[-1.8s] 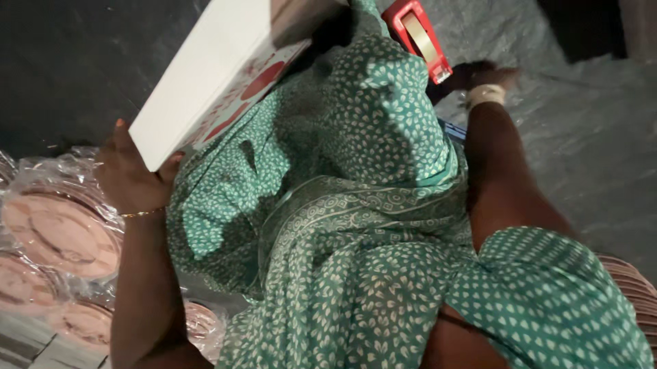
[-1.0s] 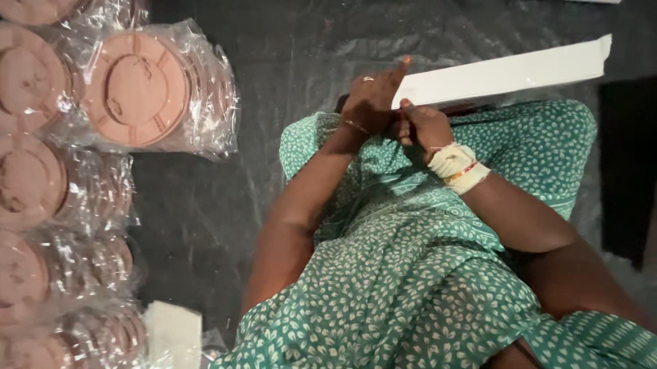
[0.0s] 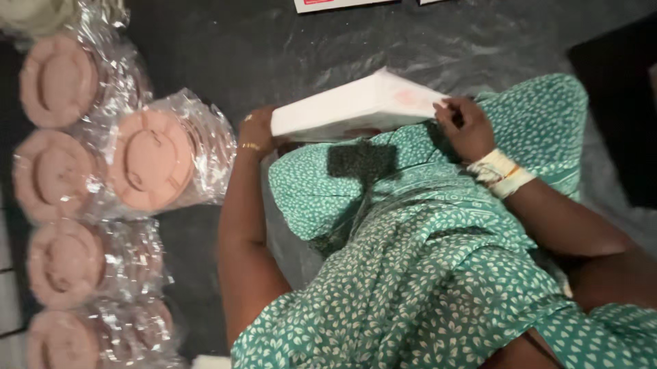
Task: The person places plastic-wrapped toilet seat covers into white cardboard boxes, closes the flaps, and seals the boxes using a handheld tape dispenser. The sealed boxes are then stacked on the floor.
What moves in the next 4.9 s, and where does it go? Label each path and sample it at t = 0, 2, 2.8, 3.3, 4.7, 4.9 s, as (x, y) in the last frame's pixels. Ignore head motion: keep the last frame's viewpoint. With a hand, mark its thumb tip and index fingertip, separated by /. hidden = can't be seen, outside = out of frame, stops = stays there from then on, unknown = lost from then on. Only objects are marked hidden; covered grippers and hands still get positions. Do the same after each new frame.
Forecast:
white toilet seat cover box: hidden outside outside (451, 153) (458, 104) (464, 105)
left hand: (289, 140)/(281, 108) (457, 103)/(454, 88) (450, 131)/(442, 104) (360, 134)/(353, 126) (371, 99)/(354, 93) (404, 137)/(407, 104)

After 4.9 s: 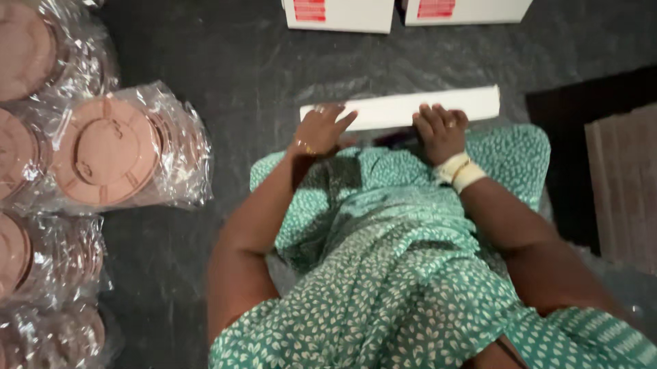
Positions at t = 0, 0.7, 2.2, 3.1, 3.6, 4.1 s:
white toilet seat cover box: (400, 115) (410, 103) (432, 90) (385, 111) (384, 114) (426, 115)
left hand: (352, 143)/(356, 112) (386, 126)/(391, 92) (402, 120)/(410, 86) (429, 121)/(438, 85) (423, 117)/(422, 67) (366, 140)/(357, 106)
right hand: (421, 126)/(418, 115) (492, 159)/(505, 158) (517, 148)/(520, 150) (426, 113)/(418, 126) (425, 134)/(419, 127) (510, 174)/(512, 176)

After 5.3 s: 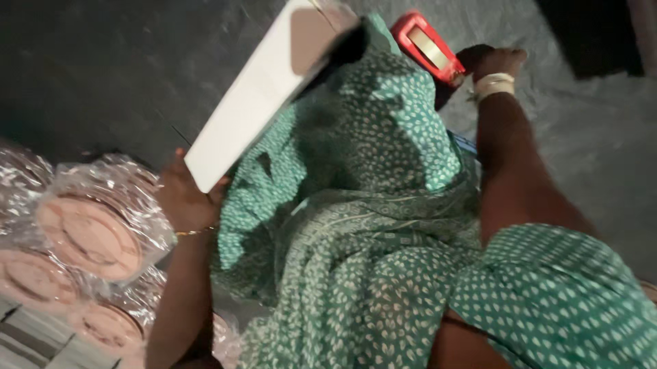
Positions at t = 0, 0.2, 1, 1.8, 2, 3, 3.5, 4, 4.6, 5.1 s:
white toilet seat cover box: (269, 92) (287, 86) (298, 72) (218, 124) (211, 119) hidden hidden hidden hidden hidden
white toilet seat cover box: hidden hidden hidden outside outside outside outside outside outside (338, 149)
left hand: (230, 174)/(179, 146) (244, 165)/(199, 133) (268, 140)/(235, 105) (175, 175)/(152, 151) (178, 178)/(147, 163) (220, 114)/(184, 82) (231, 110)/(211, 81) (324, 123)/(315, 90) (225, 117)/(221, 59) (271, 182)/(231, 134)
right hand: (477, 71)/(484, 59) (493, 19)/(506, 20) (262, 105)/(276, 124) (316, 126)/(319, 102) (304, 115)/(300, 74) unknown

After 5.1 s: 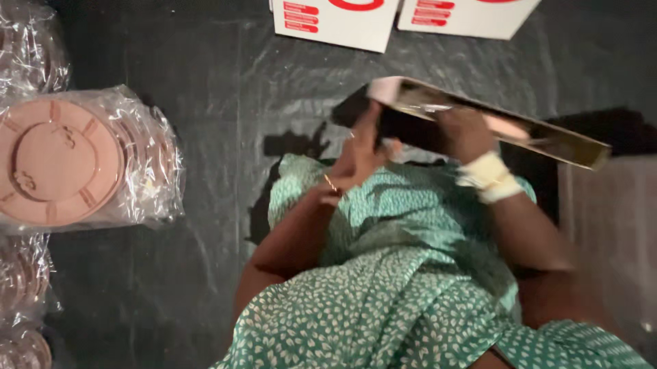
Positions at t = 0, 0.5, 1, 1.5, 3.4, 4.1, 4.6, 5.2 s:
white toilet seat cover box: (483, 125) (409, 117) (404, 108) (403, 104) (372, 127) (403, 124) (403, 119) (408, 112)
left hand: (398, 145)/(374, 105) (323, 117)/(302, 101) (327, 120)/(307, 100) (323, 113)/(318, 106) (384, 132)/(391, 94) (396, 136)/(399, 100) (395, 133)/(401, 96) (410, 125)/(420, 88)
right hand: (441, 128)/(435, 113) (481, 98)/(500, 87) (479, 104)/(482, 95) (468, 84)/(513, 37) unknown

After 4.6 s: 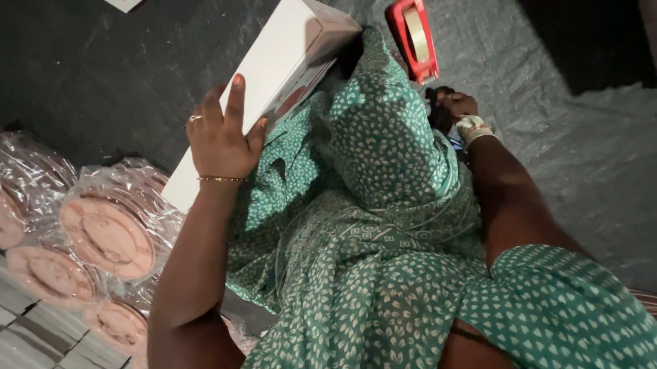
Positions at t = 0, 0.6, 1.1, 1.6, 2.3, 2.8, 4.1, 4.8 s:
white toilet seat cover box: (269, 92) (255, 94) (250, 93) (237, 87) (285, 96) (300, 76) (323, 32) (244, 105)
left hand: (266, 116)/(238, 73) (279, 101)/(256, 53) (278, 103)/(271, 67) (293, 75)/(235, 14) (232, 160)/(191, 125) (254, 155)/(206, 134) (274, 117)/(244, 84) (193, 167)/(164, 147)
right hand: (439, 74)/(442, 70) (431, 27)/(441, 24) (291, 69)/(299, 90) (298, 94)/(303, 78) (450, 96)/(471, 90) (438, 97)/(445, 94) (273, 96)/(286, 111) (324, 97)/(331, 80)

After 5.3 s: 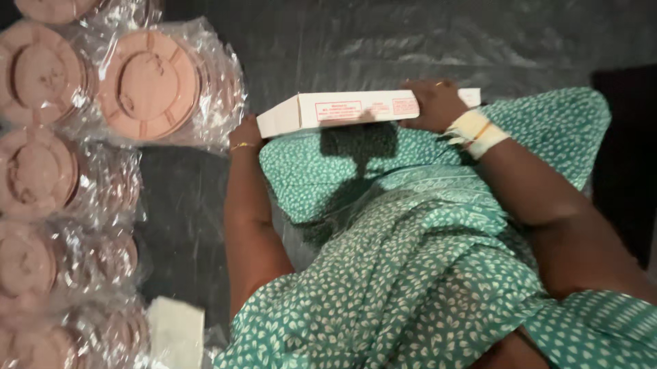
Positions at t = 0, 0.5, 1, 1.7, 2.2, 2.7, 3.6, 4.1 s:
white toilet seat cover box: (364, 111) (501, 0) outside hidden hidden hidden hidden hidden
white toilet seat cover box: hidden hidden outside outside hidden hidden (439, 116) (447, 128)
left hand: (262, 134)/(251, 121) (339, 27)/outside (425, 109)/(420, 96) (439, 110)/(439, 96) (441, 105)/(446, 88) (436, 94)/(428, 72) (350, 112)/(341, 105) (365, 120)/(338, 107)

